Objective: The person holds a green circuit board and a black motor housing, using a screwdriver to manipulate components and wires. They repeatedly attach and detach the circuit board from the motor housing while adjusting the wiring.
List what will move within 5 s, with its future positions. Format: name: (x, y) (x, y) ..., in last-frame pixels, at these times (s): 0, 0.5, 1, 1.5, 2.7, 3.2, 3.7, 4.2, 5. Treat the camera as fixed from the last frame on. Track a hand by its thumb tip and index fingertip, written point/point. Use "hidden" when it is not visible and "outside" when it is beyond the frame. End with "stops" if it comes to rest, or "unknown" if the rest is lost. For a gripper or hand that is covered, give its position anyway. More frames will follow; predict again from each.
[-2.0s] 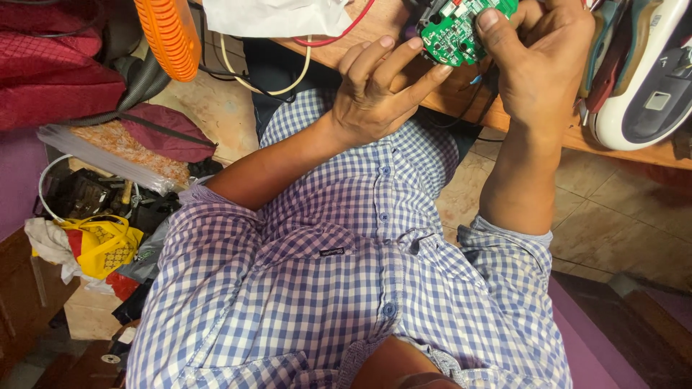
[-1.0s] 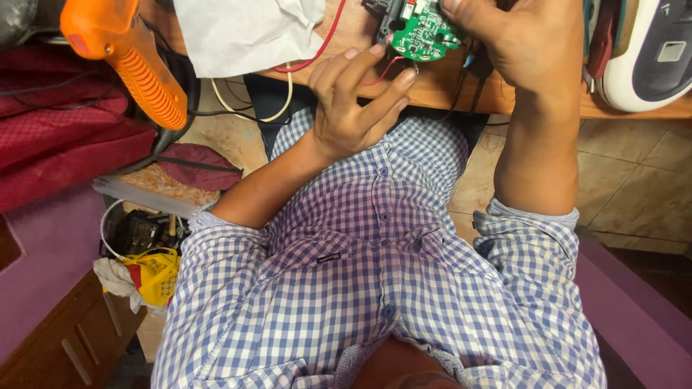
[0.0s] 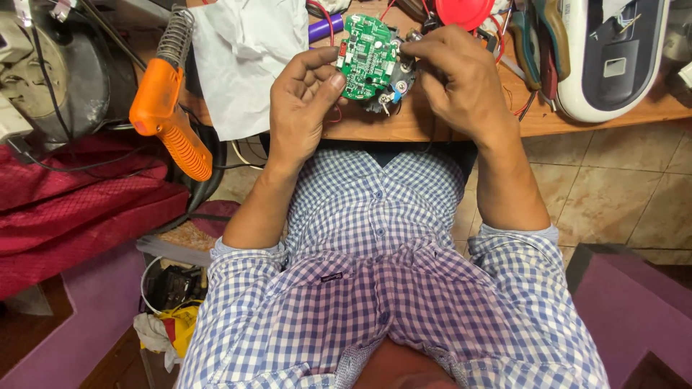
green circuit board: (367, 56) (368, 62) (369, 63) (382, 61) (388, 66) (404, 60) (412, 60) (408, 61) (464, 48)
black housing with purple battery cells: (395, 84) (395, 84) (395, 84) (395, 84) (371, 73) (378, 64) (384, 64) (382, 64) (392, 68)
left hand: (338, 78)/(337, 52) (342, 81)/(341, 56) (345, 82)/(344, 58) (361, 85)/(360, 60) (373, 113)/(364, 89) (365, 107)/(365, 88) (370, 108)/(371, 93) (372, 107)/(371, 92) (356, 104)/(361, 70)
right hand: (428, 67)/(413, 49) (431, 78)/(422, 67) (423, 63)/(426, 57) (415, 79)/(419, 60) (413, 76)/(421, 48) (432, 73)/(434, 51) (444, 71)/(441, 49) (439, 74)/(439, 51) (491, 62)/(491, 43)

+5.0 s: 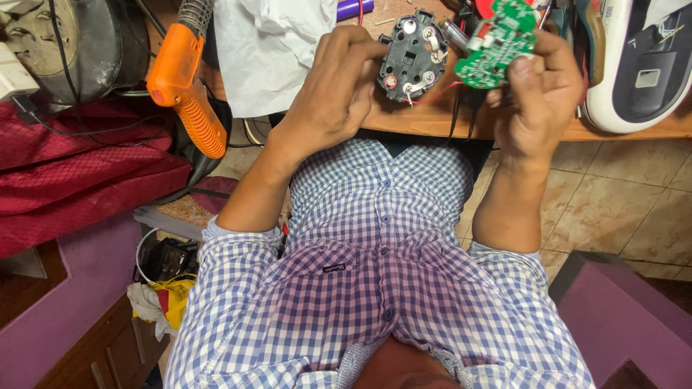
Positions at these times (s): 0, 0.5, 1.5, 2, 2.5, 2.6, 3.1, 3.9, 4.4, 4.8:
green circuit board: (497, 45) (481, 68) (446, 81) stops
black housing with purple battery cells: (412, 58) (405, 57) (395, 48) (393, 45) (381, 35) (384, 40) (379, 58) (376, 56) (380, 55) (382, 56)
left hand: (371, 94)/(381, 58) (402, 96)/outside (416, 68)/(355, 15) (399, 52)/(371, 45) (406, 87)/outside (407, 90)/outside (397, 107)/(349, 4) (391, 92)/(347, 12) (397, 97)/(348, 9) (397, 98)/(341, 7)
right hand: (517, 61)/(519, 40) (498, 72)/(509, 54) unknown

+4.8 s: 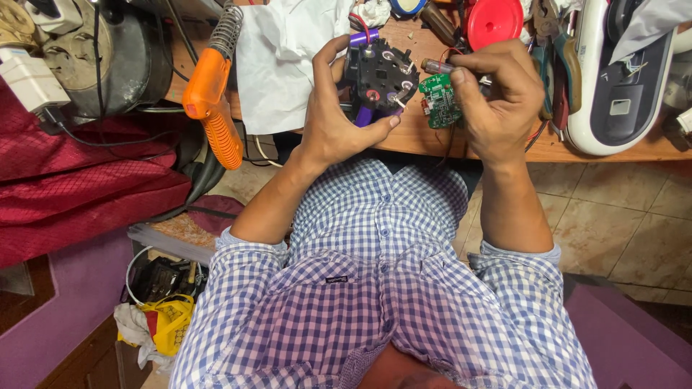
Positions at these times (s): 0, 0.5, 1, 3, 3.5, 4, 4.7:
green circuit board: (440, 100) (436, 97) (433, 99) (393, 85) (395, 82) (389, 83) (396, 85)
black housing with purple battery cells: (382, 78) (378, 84) (376, 81) (388, 120) stops
left hand: (393, 117)/(345, 34) (392, 112)/(346, 60) (399, 114)/(345, 60) (368, 82)/(372, 70) (370, 73)/(375, 67) (368, 74)/(373, 62) (373, 78)/(377, 64)
right hand: (457, 67)/(463, 63) (453, 109)/(473, 95) (439, 108)/(461, 98) unknown

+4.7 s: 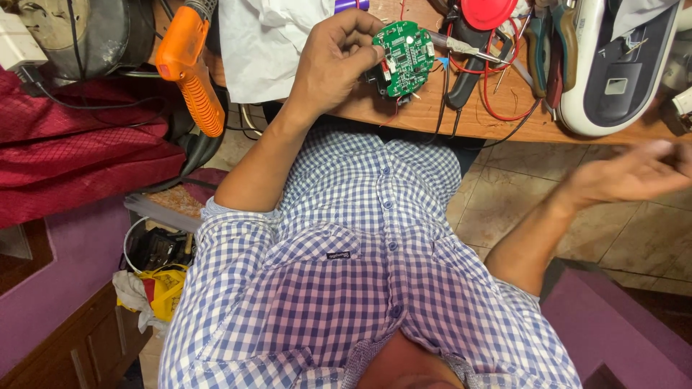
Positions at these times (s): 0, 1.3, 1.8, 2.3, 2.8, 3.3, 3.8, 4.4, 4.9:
green circuit board: (404, 58) (402, 57) (404, 53) (412, 59) (419, 58) (437, 45) (445, 49) stops
black housing with purple battery cells: (389, 82) (389, 82) (389, 82) (389, 82) (389, 82) (341, 47) (370, 34) (366, 32) (364, 36)
left hand: (378, 52)/(383, 36) (372, 55)/(375, 41) (377, 51)/(380, 35) (388, 53)/(395, 37) (396, 52)/(400, 35) (381, 78)/(387, 55) (407, 90)/(400, 81) (403, 88)/(401, 73) (403, 95)/(397, 85)
right hand: (623, 130)/(634, 125) (407, 101)/(410, 101) (408, 98)/(416, 95) (435, 67)/(440, 54) (441, 61)/(441, 56) (464, 46)/(461, 39) (472, 49)/(469, 42) stops

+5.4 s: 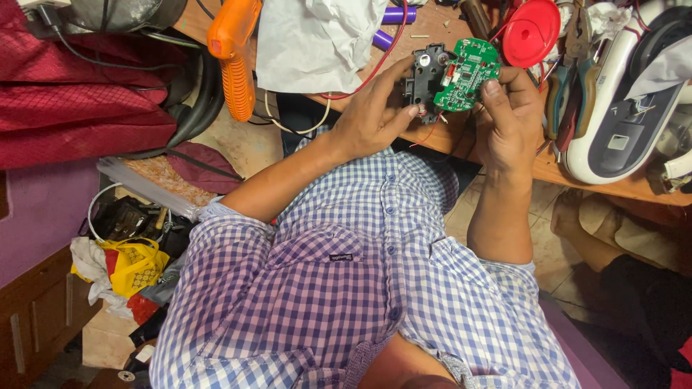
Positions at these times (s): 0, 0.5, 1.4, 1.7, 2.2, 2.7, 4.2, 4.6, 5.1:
green circuit board: (467, 75) (445, 88) (431, 82) (431, 83) (431, 84) (457, 81) (454, 83) (451, 88) (432, 83)
black housing with purple battery cells: (428, 78) (407, 74) (400, 77) (399, 77) (399, 77) (417, 80) (407, 85) (404, 83) (413, 98)
left hand: (415, 112)/(407, 54) (402, 90)/(411, 43) (401, 113)/(426, 41) (400, 114)/(427, 43) (401, 115)/(428, 43) (400, 106)/(413, 76) (393, 98)/(389, 66) (394, 80)/(392, 47) (400, 90)/(406, 70)
right hand: (490, 83)/(486, 77) (468, 98)/(465, 88) (447, 95)/(462, 68) (446, 95)/(460, 66) (448, 94)/(460, 65) (479, 91)/(492, 62) (477, 95)/(489, 64) (474, 101)/(488, 70) (449, 103)/(476, 68)

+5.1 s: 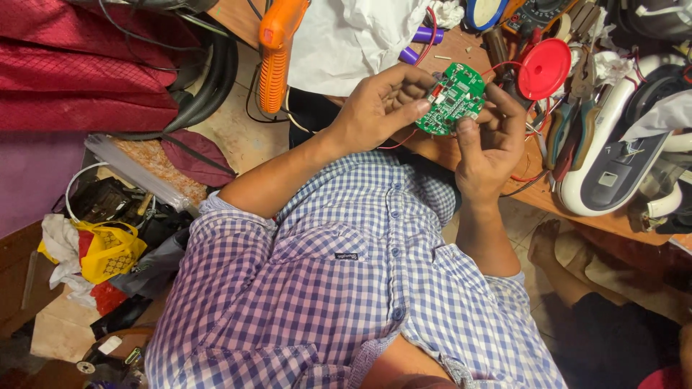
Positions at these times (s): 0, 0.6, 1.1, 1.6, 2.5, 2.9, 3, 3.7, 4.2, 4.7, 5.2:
green circuit board: (452, 99) (426, 95) (427, 100) (424, 102) (455, 109) (445, 105) (443, 108) (443, 114) (442, 118) (442, 124) (454, 112)
black housing with purple battery cells: (435, 91) (435, 91) (435, 91) (435, 91) (452, 97) (437, 95) (436, 95) (456, 89) (468, 85) (468, 85) (453, 93)
left hand: (423, 101)/(430, 84) (407, 82)/(421, 71) (412, 85)/(424, 78) (412, 85)/(426, 82) (396, 117)/(427, 68) (407, 131)/(433, 73) (409, 132)/(431, 76) (423, 98)/(435, 61) (445, 90)/(454, 58) (441, 68)/(447, 44) (430, 74)/(449, 57)
right hand: (465, 120)/(492, 92) (500, 112)/(510, 102) (498, 110)/(498, 101) (470, 112)/(473, 90) (482, 119)/(487, 100) (469, 119)/(477, 96) (468, 120)/(475, 96) (468, 124)/(475, 100) (465, 128)/(472, 103) (465, 130)/(473, 106) (479, 121)/(484, 98)

